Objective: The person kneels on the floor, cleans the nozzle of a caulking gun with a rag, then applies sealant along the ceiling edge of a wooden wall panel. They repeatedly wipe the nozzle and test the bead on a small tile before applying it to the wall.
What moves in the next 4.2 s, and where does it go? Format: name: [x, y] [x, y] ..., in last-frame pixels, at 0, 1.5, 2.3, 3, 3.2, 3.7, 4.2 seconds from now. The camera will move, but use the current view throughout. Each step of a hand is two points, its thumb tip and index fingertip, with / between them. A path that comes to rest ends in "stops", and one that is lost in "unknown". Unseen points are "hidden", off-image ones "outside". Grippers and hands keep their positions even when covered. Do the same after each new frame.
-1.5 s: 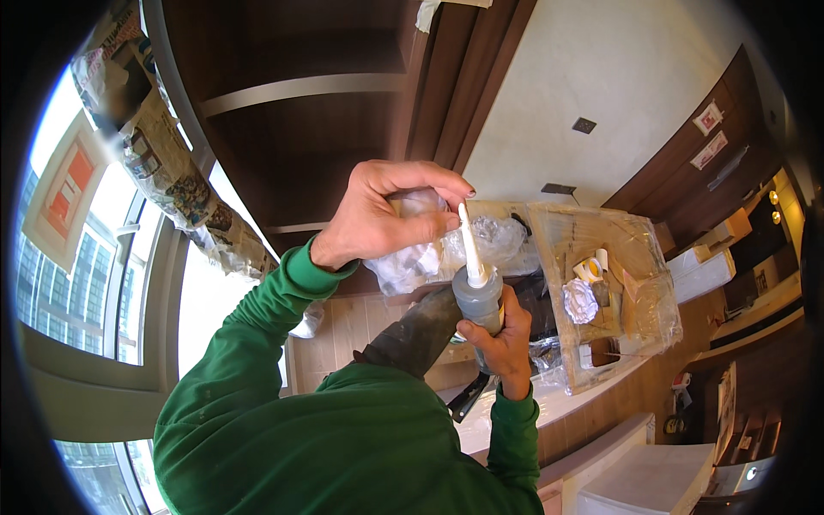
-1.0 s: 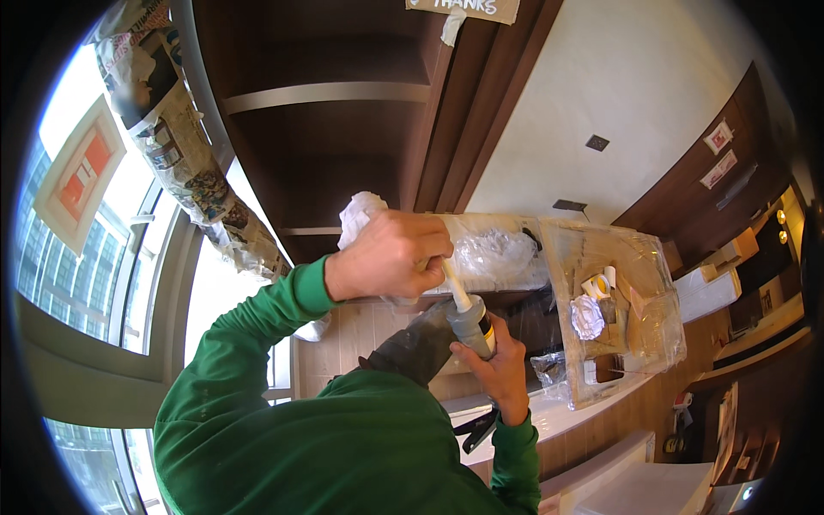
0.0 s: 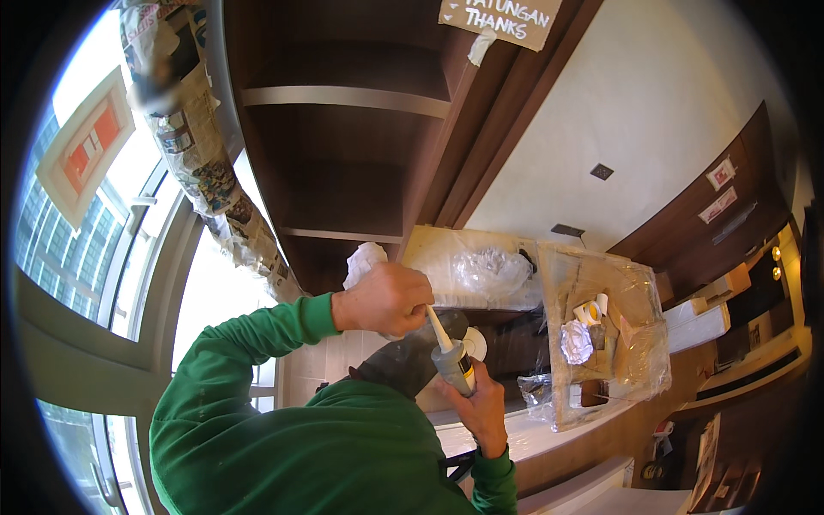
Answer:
caulking gun with grey sealant tube and white nozzle: [455, 364] [452, 418] [453, 407] [410, 345] [393, 334] [444, 330] [454, 361]
white wiping rag: [367, 268] [362, 371] [373, 375] [342, 328] [308, 295] [345, 256] [390, 273]
left hand: [418, 308]/[421, 304] [405, 368]/[416, 361] [409, 353]/[414, 350] [389, 298]/[386, 302] [351, 278]/[350, 271] [386, 248]/[401, 231] [431, 262]/[444, 247]
right hand: [439, 384]/[466, 358] [437, 440]/[459, 409] [438, 424]/[456, 402] [391, 367]/[409, 341] [380, 359]/[398, 336] [417, 345]/[456, 330] [422, 366]/[461, 364]

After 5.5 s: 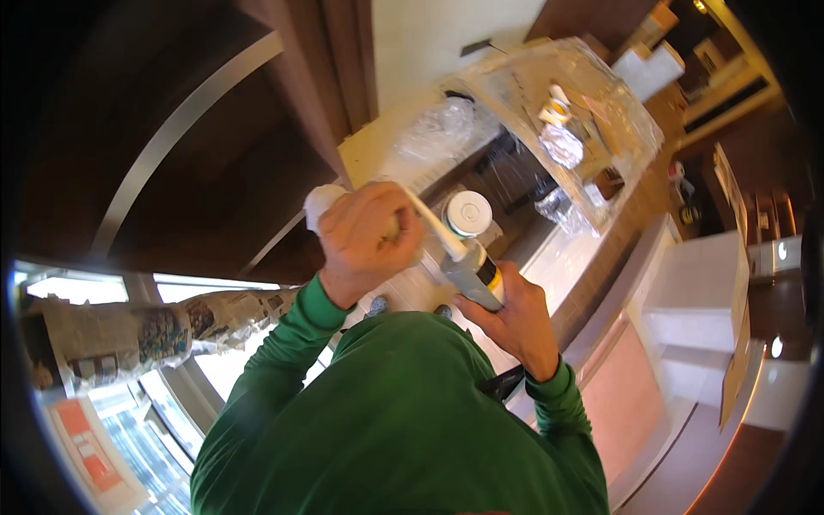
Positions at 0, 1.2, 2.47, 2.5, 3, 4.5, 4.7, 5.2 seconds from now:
caulking gun with grey sealant tube and white nozzle: [474, 274] [482, 271] [488, 322] [488, 321] [529, 305] [520, 309] [519, 308] [507, 287]
white wiping rag: [330, 210] [386, 201] [354, 229] [356, 226] [464, 275] [472, 275] [468, 272] [460, 268]
left hand: [403, 209]/[405, 200] [397, 197]/[403, 192] [409, 270]/[422, 267] [413, 265]/[425, 264] [483, 223]/[494, 209] [503, 214]/[514, 211] [497, 211]/[508, 210] [456, 189]/[474, 195]
right hand: [458, 301]/[490, 268] [465, 294]/[494, 268] [473, 355]/[501, 319] [471, 352]/[501, 318] [508, 336]/[516, 295] [515, 333]/[500, 309] [512, 330]/[498, 304] [486, 321]/[502, 283]

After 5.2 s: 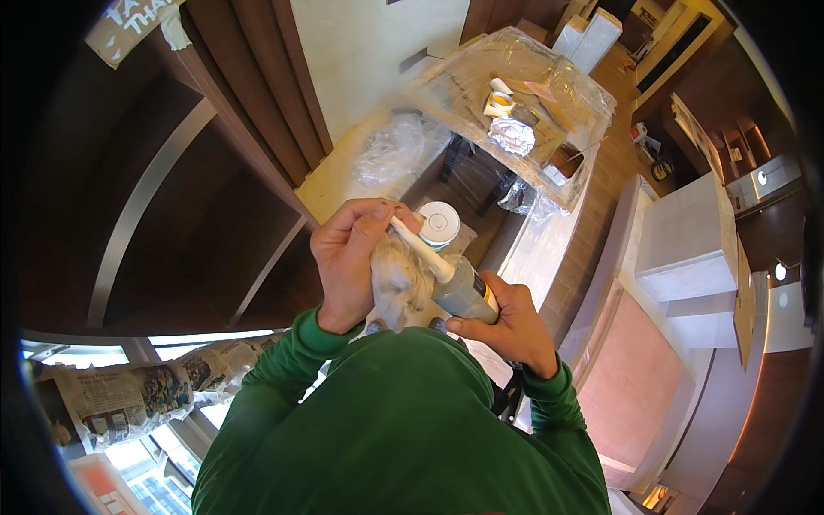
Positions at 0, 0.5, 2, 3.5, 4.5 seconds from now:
caulking gun with grey sealant tube and white nozzle: [465, 291] [426, 249] [424, 143] [431, 176] [438, 213]
white wiping rag: [400, 283] [375, 266] [404, 126] [422, 150] [447, 181]
flat grey rectangular scraper plate: hidden hidden hidden [484, 142] [502, 165]
left hand: [379, 211]/[399, 212] [388, 211]/[393, 197] [420, 114]/[416, 125] [454, 120]/[460, 115] [466, 134]/[480, 142]
right hand: [450, 327]/[462, 287] [404, 278]/[426, 230] [514, 139]/[515, 142] [494, 135]/[481, 119] [513, 140]/[499, 135]

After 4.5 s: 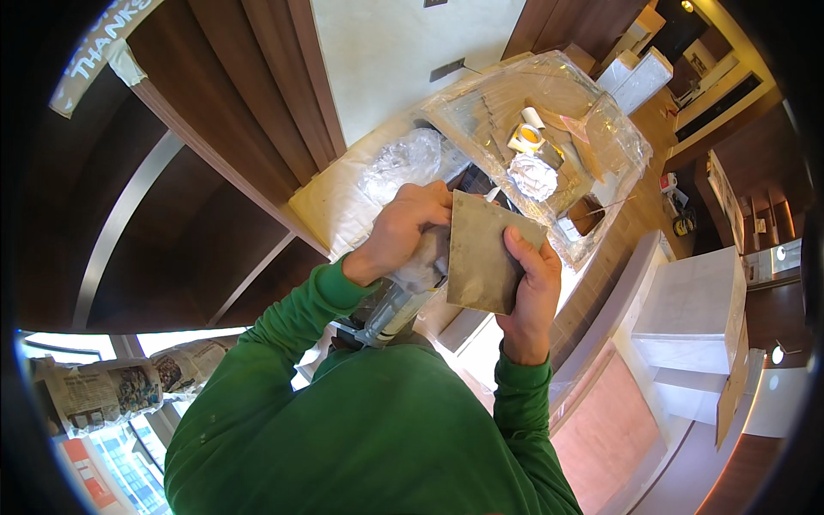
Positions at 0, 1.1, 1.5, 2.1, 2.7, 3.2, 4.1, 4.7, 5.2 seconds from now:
caulking gun with grey sealant tube and white nozzle: [399, 304] [376, 330] [398, 330] [372, 330] [391, 279] [371, 325] [393, 335] [397, 321] [385, 318]
white wiping rag: [418, 267] [313, 240] [302, 246] [317, 202] [414, 236] [387, 292] [393, 296] [402, 285] [409, 294]
flat grey rectangular scraper plate: [491, 254] [541, 296] [415, 340] [406, 306] [404, 309] [469, 292] [494, 270] [507, 257] [590, 254]
left hand: [453, 212]/[470, 222] [434, 219]/[424, 213] [434, 204]/[421, 210] [462, 153]/[448, 151] [490, 187]/[490, 191] [446, 214]/[459, 185] [448, 269]/[466, 208] [460, 250]/[477, 207] [479, 252]/[494, 242]
right hand: [511, 229]/[499, 213] [547, 287]/[550, 260] [429, 324]/[414, 309] [393, 313]/[388, 301] [417, 302]/[409, 290] [477, 279]/[473, 261] [514, 245]/[507, 219] [528, 244]/[531, 223] [616, 249]/[620, 227]

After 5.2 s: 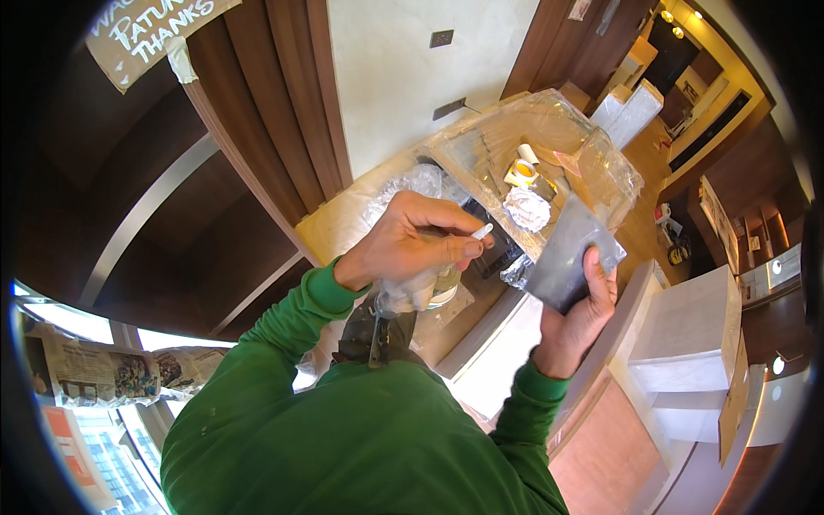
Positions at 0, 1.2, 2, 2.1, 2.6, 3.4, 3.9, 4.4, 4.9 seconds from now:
caulking gun with grey sealant tube and white nozzle: [393, 306] [401, 327] [413, 330] [413, 331] [418, 336] [422, 343] [420, 345] [422, 346] [436, 354]
white wiping rag: [415, 286] [445, 309] [456, 242] [456, 243] [465, 244] [461, 331] [454, 337] [473, 258] [472, 270]
flat grey rectangular scraper plate: [570, 255] [589, 304] [608, 298] [609, 300] [616, 304] [568, 365] [550, 372] [554, 371] [572, 394]
left hand: [474, 249]/[486, 243] [515, 274]/[521, 254] [535, 292]/[544, 275] [534, 292]/[543, 275] [536, 304]/[545, 288] [527, 313]/[536, 297] [524, 319]/[536, 300] [525, 322]/[538, 301] [529, 334]/[546, 320]
right hand: [593, 248]/[596, 232] [599, 284]/[604, 261] [611, 299]/[613, 268] [613, 298]/[613, 270] [616, 297]/[617, 279] [568, 351]/[572, 336] [545, 345]/[540, 321] [553, 342]/[546, 330] [553, 351]/[548, 353]

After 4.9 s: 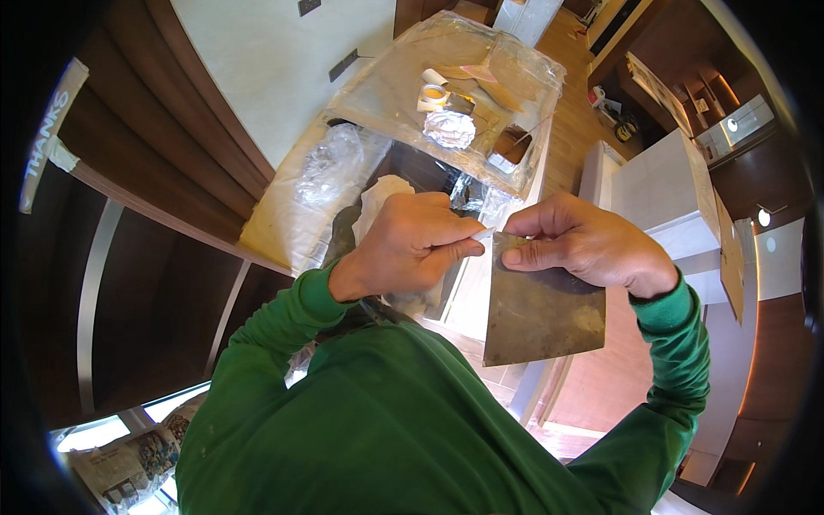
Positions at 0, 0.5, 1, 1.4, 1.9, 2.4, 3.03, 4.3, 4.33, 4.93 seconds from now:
caulking gun with grey sealant tube and white nozzle: [380, 306] [381, 298] [390, 283] [384, 282] [380, 278] [376, 292] [392, 304] [345, 177] [344, 176] [340, 145]
white wiping rag: [381, 206] [389, 194] [423, 263] [424, 262] [419, 262] [417, 278] [421, 210] [311, 140] [306, 139] [305, 120]
flat grey rectangular scraper plate: [543, 300] [518, 293] [510, 271] [549, 246] [549, 247] [555, 262] [586, 237] [448, 143] [450, 139] [463, 111]
left hand: [471, 249]/[482, 228] [475, 232]/[485, 216] [481, 218]/[486, 203] [481, 223]/[483, 207] [475, 223]/[475, 204] [477, 233]/[481, 217] [491, 262]/[501, 247] [347, 177]/[341, 191] [343, 175]/[336, 192] [315, 128]/[316, 164]
right hand: [503, 260]/[501, 263] [505, 237]/[482, 246] [525, 221]/[478, 213] [571, 213]/[564, 197] [570, 226]/[579, 205] [574, 241]/[587, 218] [581, 227]/[583, 187] [454, 145]/[454, 146] [455, 139]/[455, 142] [473, 102]/[481, 102]

